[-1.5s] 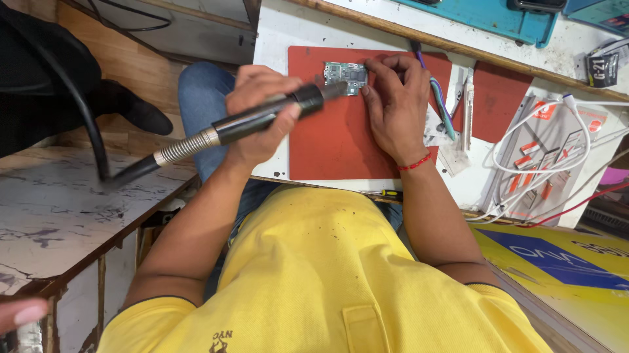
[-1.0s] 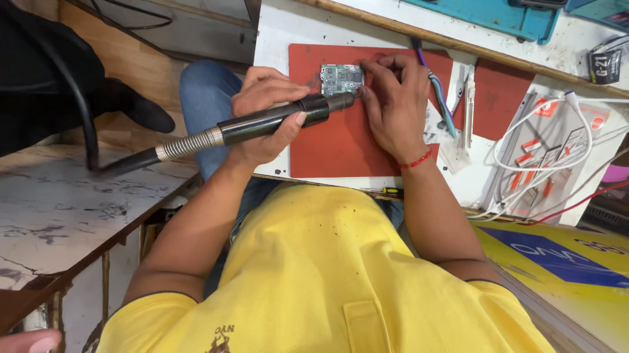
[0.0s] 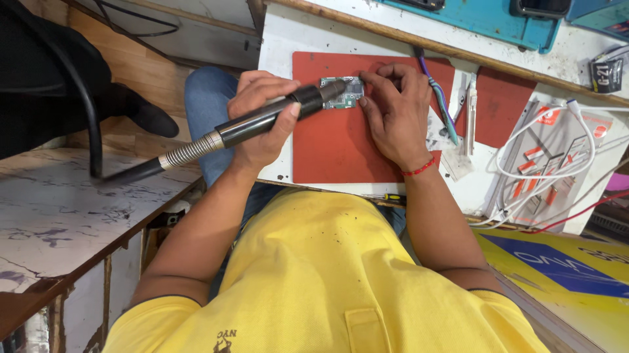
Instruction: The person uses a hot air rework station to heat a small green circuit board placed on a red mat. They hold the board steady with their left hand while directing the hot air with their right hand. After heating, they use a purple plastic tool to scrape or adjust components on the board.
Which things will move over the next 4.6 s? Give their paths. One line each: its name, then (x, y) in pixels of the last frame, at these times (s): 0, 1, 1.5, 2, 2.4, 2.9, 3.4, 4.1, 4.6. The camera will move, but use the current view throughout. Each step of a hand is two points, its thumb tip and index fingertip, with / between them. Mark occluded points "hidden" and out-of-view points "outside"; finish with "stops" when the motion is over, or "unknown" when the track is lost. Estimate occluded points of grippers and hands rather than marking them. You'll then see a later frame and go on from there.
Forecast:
left hand: (297, 106)/(290, 87) (306, 112)/(300, 91) (309, 119)/(305, 98) (305, 118)/(302, 97) (302, 110)/(298, 90) (303, 120)/(299, 99) (307, 119)/(304, 96) (308, 117)/(304, 95) (302, 105)/(297, 86)

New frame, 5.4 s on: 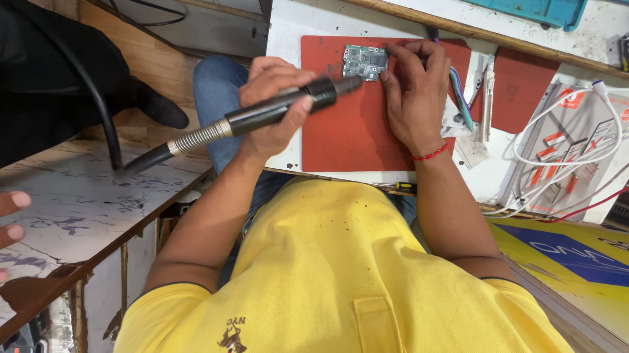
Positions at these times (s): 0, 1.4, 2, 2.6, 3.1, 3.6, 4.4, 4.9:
left hand: (315, 102)/(309, 78) (312, 103)/(307, 83) (306, 85)/(299, 61) (319, 103)/(314, 80) (310, 93)/(304, 72) (302, 85)/(297, 66) (317, 100)/(310, 73) (323, 107)/(317, 83)
right hand: (383, 73)/(391, 48) (389, 71)/(394, 43) (381, 77)/(384, 52) (377, 82)/(377, 54) (378, 79)/(380, 54) (389, 72)/(394, 47) (383, 77)/(385, 50) (379, 82)/(381, 55)

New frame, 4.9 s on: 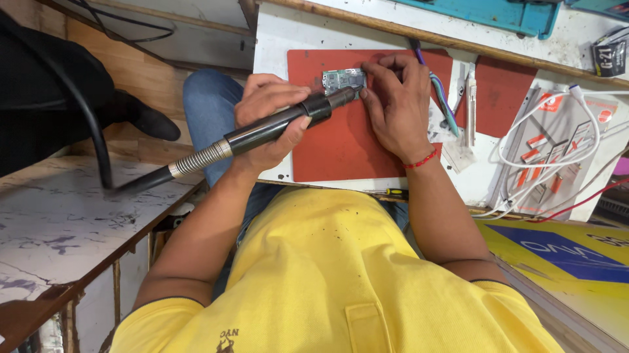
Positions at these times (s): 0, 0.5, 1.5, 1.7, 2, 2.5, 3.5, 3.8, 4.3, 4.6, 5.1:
black hot air gun handpiece: (268, 129) (263, 127) (256, 122) (260, 127) (257, 123) (258, 121) (260, 126) (263, 127) (267, 123) (258, 121) (261, 121)
small green circuit board: (344, 81) (345, 83) (346, 84) (344, 81) (345, 82) (346, 87) (356, 76) (348, 81) (343, 90) stops
left hand: (311, 122)/(305, 99) (304, 115)/(296, 94) (294, 103)/(289, 88) (301, 117)/(295, 98) (295, 107)/(288, 91) (299, 107)/(291, 87) (301, 115)/(296, 94) (304, 116)/(298, 96) (303, 112)/(296, 94) (298, 106)/(294, 88) (298, 102)/(291, 84)

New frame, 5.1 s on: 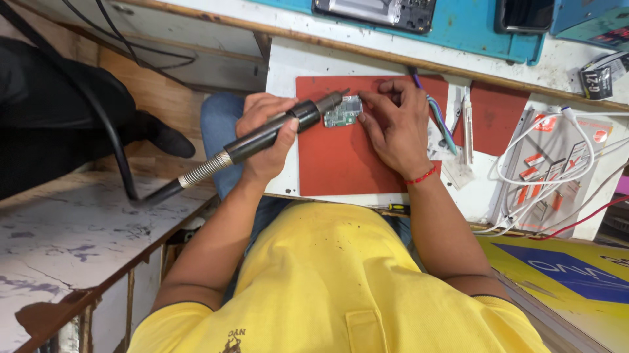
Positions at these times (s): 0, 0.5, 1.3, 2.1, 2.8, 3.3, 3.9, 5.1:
small green circuit board: (343, 111) (348, 108) (352, 100) (351, 98) (350, 99) (346, 92) (343, 97) (344, 97)
left hand: (297, 119)/(291, 103) (303, 121)/(296, 106) (313, 133)/(307, 114) (307, 127)/(302, 110) (306, 124)/(300, 108) (305, 125)/(299, 108) (311, 137)/(306, 118) (305, 127)/(299, 108)
right hand: (361, 115)/(362, 95) (371, 106)/(369, 86) (369, 110)/(366, 86) (369, 108)/(370, 84) (369, 108)/(369, 85) (368, 107)/(367, 82) (428, 93)/(436, 73) (364, 108)/(363, 83)

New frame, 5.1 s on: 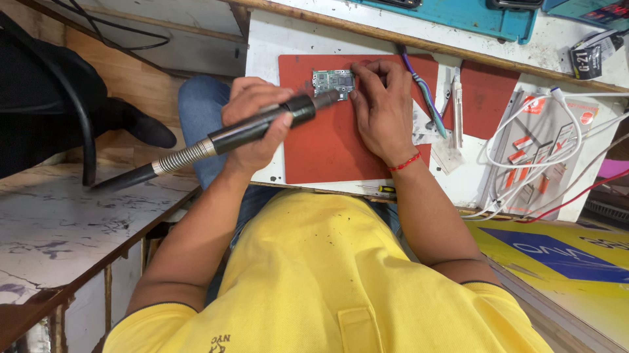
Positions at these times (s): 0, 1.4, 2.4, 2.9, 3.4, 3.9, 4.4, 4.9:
left hand: (293, 116)/(286, 96) (299, 122)/(291, 101) (281, 107)/(273, 88) (277, 101)/(270, 84) (285, 104)/(275, 86) (289, 107)/(280, 87) (290, 107)/(281, 89) (278, 109)/(273, 97)
right hand: (355, 94)/(353, 68) (354, 95)/(354, 71) (365, 88)/(367, 65) (363, 88)/(362, 63) (361, 92)/(363, 64) (361, 91)/(359, 66) stops

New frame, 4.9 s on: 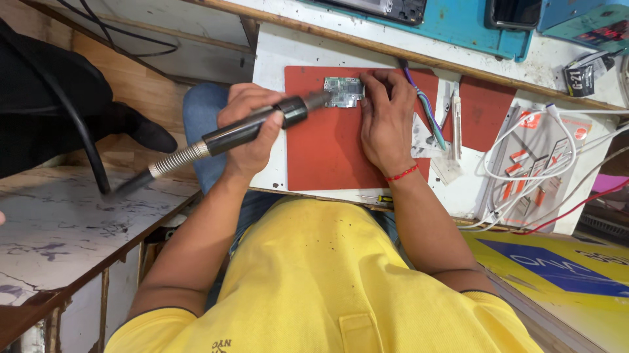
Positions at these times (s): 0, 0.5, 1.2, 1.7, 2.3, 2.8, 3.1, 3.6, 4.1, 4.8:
black hot air gun handpiece: (246, 130) (259, 134) (258, 131) (251, 133) (255, 123) (252, 126) (259, 135) (256, 135) (253, 131) (245, 132)
left hand: (284, 113)/(279, 100) (300, 129)/(295, 107) (301, 126)/(294, 103) (294, 124)/(287, 103) (293, 110)/(285, 90) (293, 113)/(283, 96) (303, 129)/(298, 108) (299, 128)/(297, 108) (294, 120)/(287, 101) (286, 117)/(279, 101)
right hand: (365, 100)/(363, 75) (359, 103)/(362, 80) (357, 103)/(358, 80) (363, 98)/(367, 77) (353, 107)/(352, 83) (356, 101)/(360, 80) (356, 103)/(358, 79) (355, 102)/(356, 79) (360, 99)/(359, 76) (364, 95)/(366, 72)

